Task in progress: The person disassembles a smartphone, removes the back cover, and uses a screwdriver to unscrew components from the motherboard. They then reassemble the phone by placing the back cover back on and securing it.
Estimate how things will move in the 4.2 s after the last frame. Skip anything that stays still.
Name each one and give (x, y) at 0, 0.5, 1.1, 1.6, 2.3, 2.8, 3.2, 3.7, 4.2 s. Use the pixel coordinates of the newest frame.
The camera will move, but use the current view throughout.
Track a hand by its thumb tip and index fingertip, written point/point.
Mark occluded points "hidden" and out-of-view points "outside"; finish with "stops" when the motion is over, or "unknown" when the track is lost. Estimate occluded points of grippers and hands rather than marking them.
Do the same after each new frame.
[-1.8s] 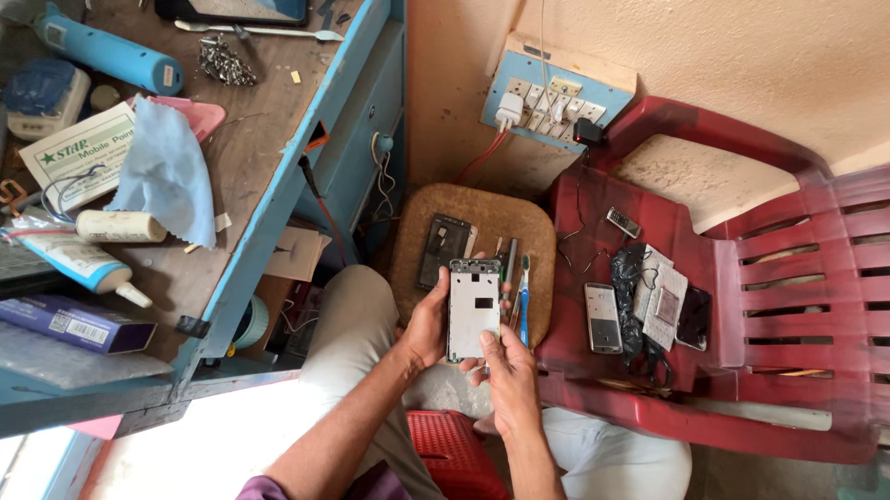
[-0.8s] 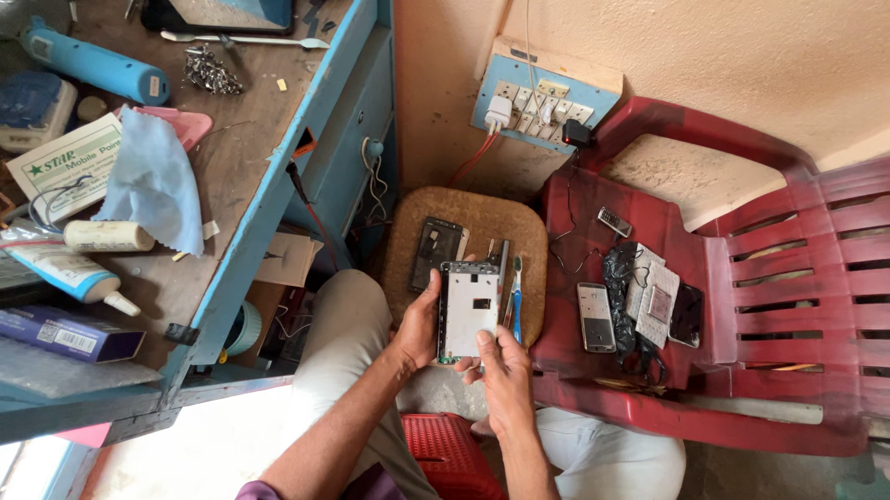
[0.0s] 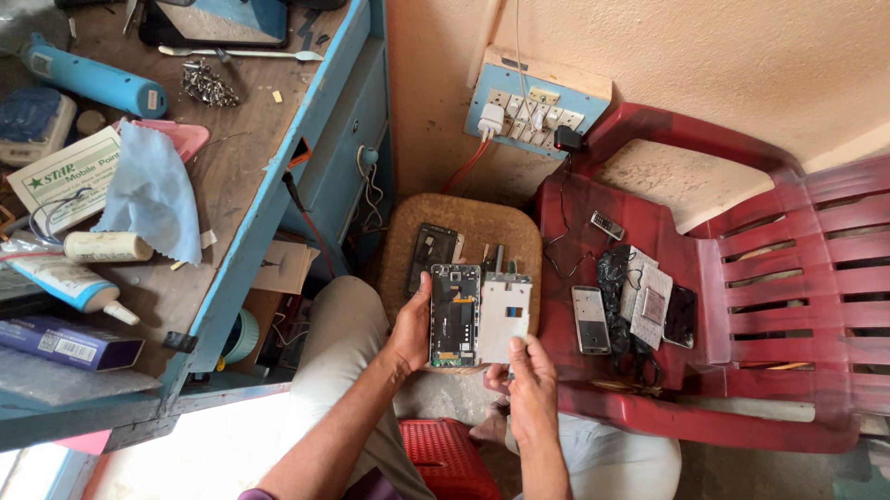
white phone mid-frame with motherboard: (503, 318) (507, 319) (505, 322) (512, 323) (519, 312) (479, 327) (488, 324) (520, 317) (504, 320)
black phone body with exposed circuits: (453, 315) (450, 317) (447, 317) (443, 312) (438, 300) (446, 321) (447, 324) (447, 295) (462, 282)
left hand: (423, 273)/(464, 266) (420, 275)/(461, 269) (421, 275)/(462, 269) (407, 271)/(455, 267) (445, 287)/(425, 258) (451, 293)/(464, 303) (453, 296)/(464, 301) (446, 290)/(431, 245) (478, 311)/(482, 305)
right hand: (515, 341)/(502, 337) (526, 353)/(528, 329) (524, 353)/(525, 332) (528, 359)/(534, 336) (523, 348)/(513, 335) (496, 357)/(488, 354) (502, 351)/(496, 349) (520, 349)/(516, 344) (510, 347)/(504, 343)

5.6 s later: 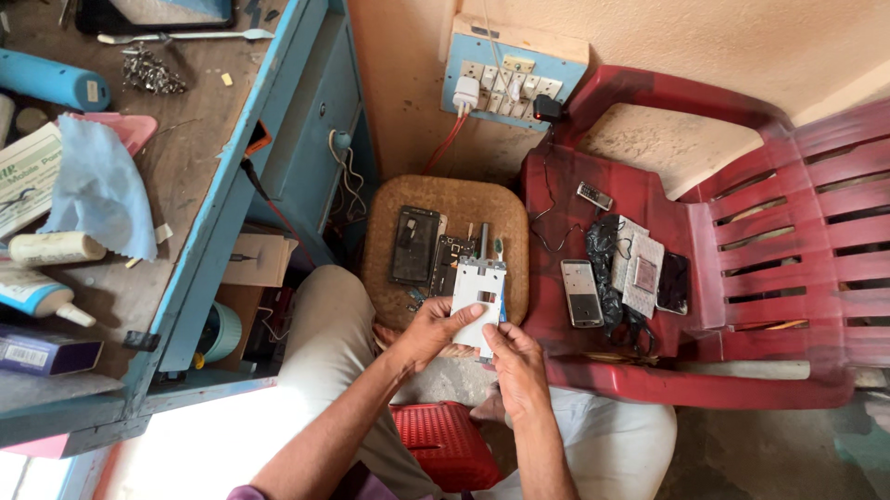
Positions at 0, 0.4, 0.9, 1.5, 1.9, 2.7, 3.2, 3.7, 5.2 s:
left hand: (477, 308)/(487, 315) (476, 304)/(486, 315) (476, 308)/(486, 316) (474, 305)/(485, 316) (474, 305)/(483, 317) (475, 311)/(483, 316) (476, 308)/(484, 313) (471, 296)/(475, 311) (464, 292)/(474, 306)

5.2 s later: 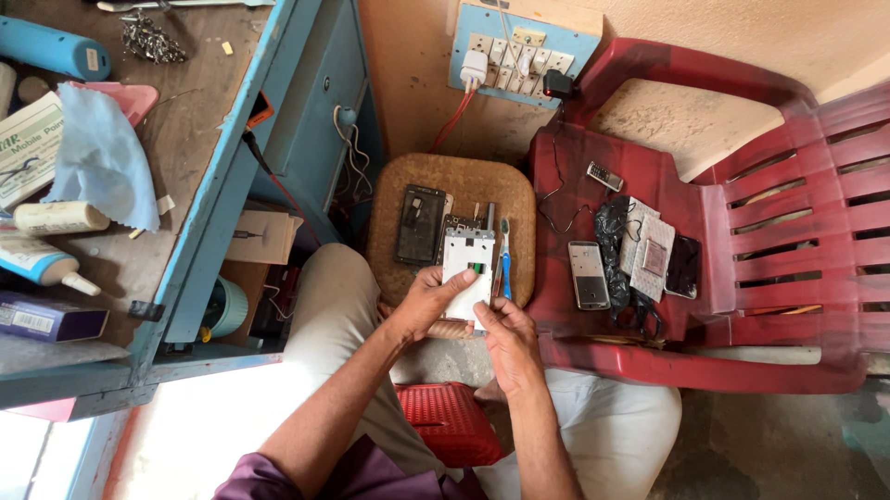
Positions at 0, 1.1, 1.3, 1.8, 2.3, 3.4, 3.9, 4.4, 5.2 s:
left hand: (469, 272)/(480, 287) (445, 256)/(457, 263) (449, 256)/(462, 265) (449, 258)/(463, 260) (445, 254)/(453, 260) (450, 256)/(458, 261) (449, 252)/(457, 257) (446, 250)/(454, 255) (452, 260)/(478, 254)
right hand: (482, 305)/(479, 303) (491, 303)/(482, 300) (486, 309)/(478, 303) (481, 310)/(476, 300) (495, 301)/(489, 290) (501, 299)/(499, 284) (512, 296)/(500, 297) (512, 295)/(499, 297) (448, 309)/(460, 294)

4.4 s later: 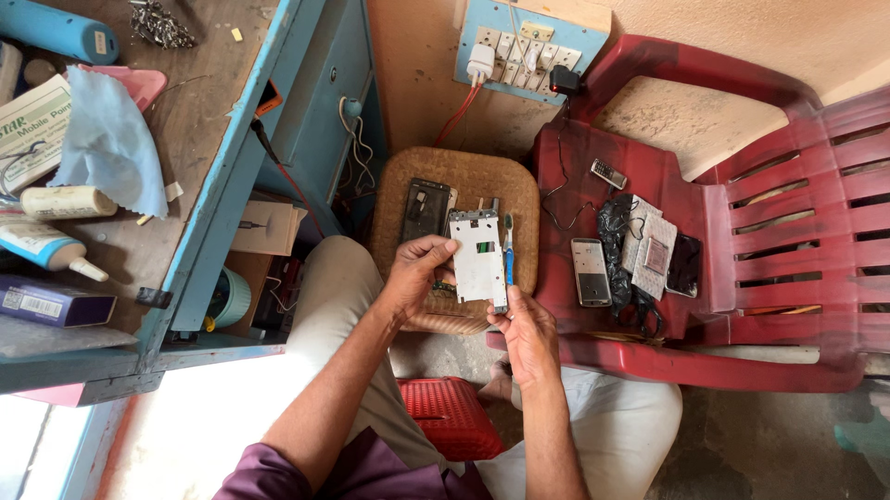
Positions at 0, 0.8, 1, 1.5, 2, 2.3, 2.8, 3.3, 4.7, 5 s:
white phone mid-frame with motherboard: (477, 258) (466, 262) (471, 269) (472, 271) (422, 229) (412, 225) (442, 242) (445, 243) (459, 255) (461, 256)
silver pen-style screwdriver: (495, 206) (495, 206) (495, 206) (495, 206) (495, 206) (495, 206) (495, 206) (469, 213) (475, 125) (475, 125)
left hand: (451, 244)/(459, 250) (457, 255)/(483, 249) (463, 265)/(487, 255) (464, 265)/(489, 259) (414, 224)/(435, 215) (405, 221)/(416, 201) (438, 234)/(445, 221) (443, 235)/(451, 225) (456, 251)/(459, 218) (455, 251)/(460, 218)
right hand: (516, 291)/(503, 293) (452, 303)/(464, 288) (505, 288)/(510, 274) (511, 288)/(514, 277) (527, 289)/(529, 279) (518, 293)/(520, 285) (498, 276)/(502, 263) (490, 268)/(502, 260) (521, 232)/(523, 225) (519, 231)/(521, 225)

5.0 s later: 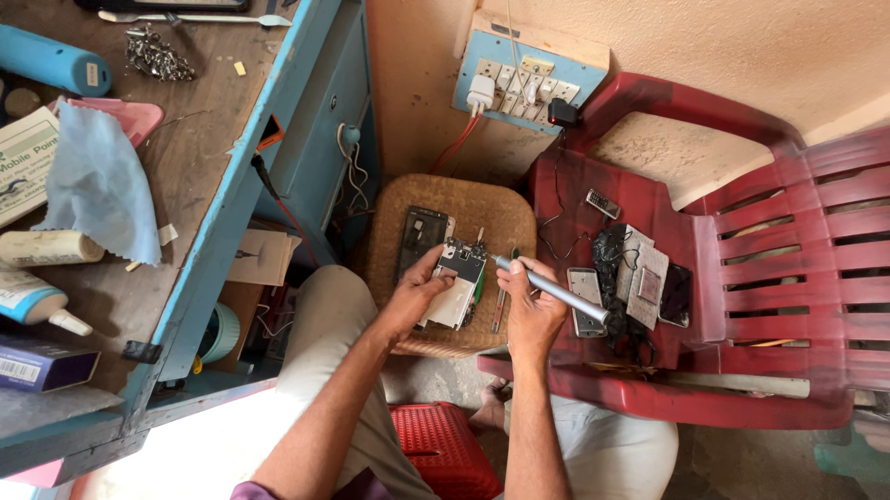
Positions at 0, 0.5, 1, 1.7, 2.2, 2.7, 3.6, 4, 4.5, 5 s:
white phone mid-frame with motherboard: (455, 286) (455, 287) (455, 287) (454, 299) (453, 297) (455, 298) (454, 298) (453, 297) (452, 298) (459, 313)
silver pen-style screwdriver: (552, 289) (554, 291) (547, 292) (543, 292) (541, 298) (543, 298) (537, 298) (539, 297) (539, 300) (523, 297)
left hand: (450, 282)/(454, 248) (450, 282)/(455, 248) (452, 282)/(454, 249) (450, 273)/(460, 267) (451, 272)/(466, 258) (452, 273)/(468, 259) (451, 271)/(469, 256) (450, 271)/(467, 257) (451, 274)/(468, 257) (461, 287)/(475, 271)
right hand: (516, 265)/(517, 259) (517, 266)/(518, 259) (510, 267)/(513, 261) (509, 268)/(510, 261) (512, 269)/(513, 264) (509, 270)/(510, 264) (509, 270)/(510, 263) (507, 271)/(509, 265) (502, 272)/(505, 264) (505, 286)/(500, 282)

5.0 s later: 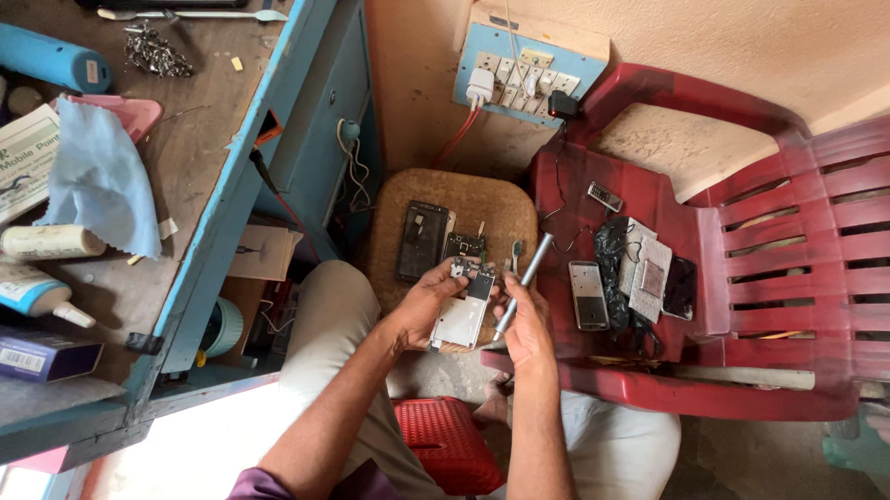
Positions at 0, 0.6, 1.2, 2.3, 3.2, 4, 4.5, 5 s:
white phone mid-frame with motherboard: (463, 306) (471, 310) (453, 289) (474, 313) stops
silver pen-style screwdriver: (523, 286) (543, 290) (567, 287) (556, 285) (546, 284) (535, 286) (546, 288) (562, 289)
left hand: (465, 280)/(479, 264) (478, 289)/(483, 281) (454, 263)/(462, 254) (484, 284)/(489, 281) (487, 289)/(496, 288) (491, 298)/(500, 295) stops
right hand: (510, 279)/(504, 275) (527, 288)/(524, 285) (553, 284)/(546, 279) (542, 271)/(533, 272) (526, 271)/(524, 271) (507, 277)/(514, 276) (518, 277)/(521, 277) (541, 275)/(538, 274)

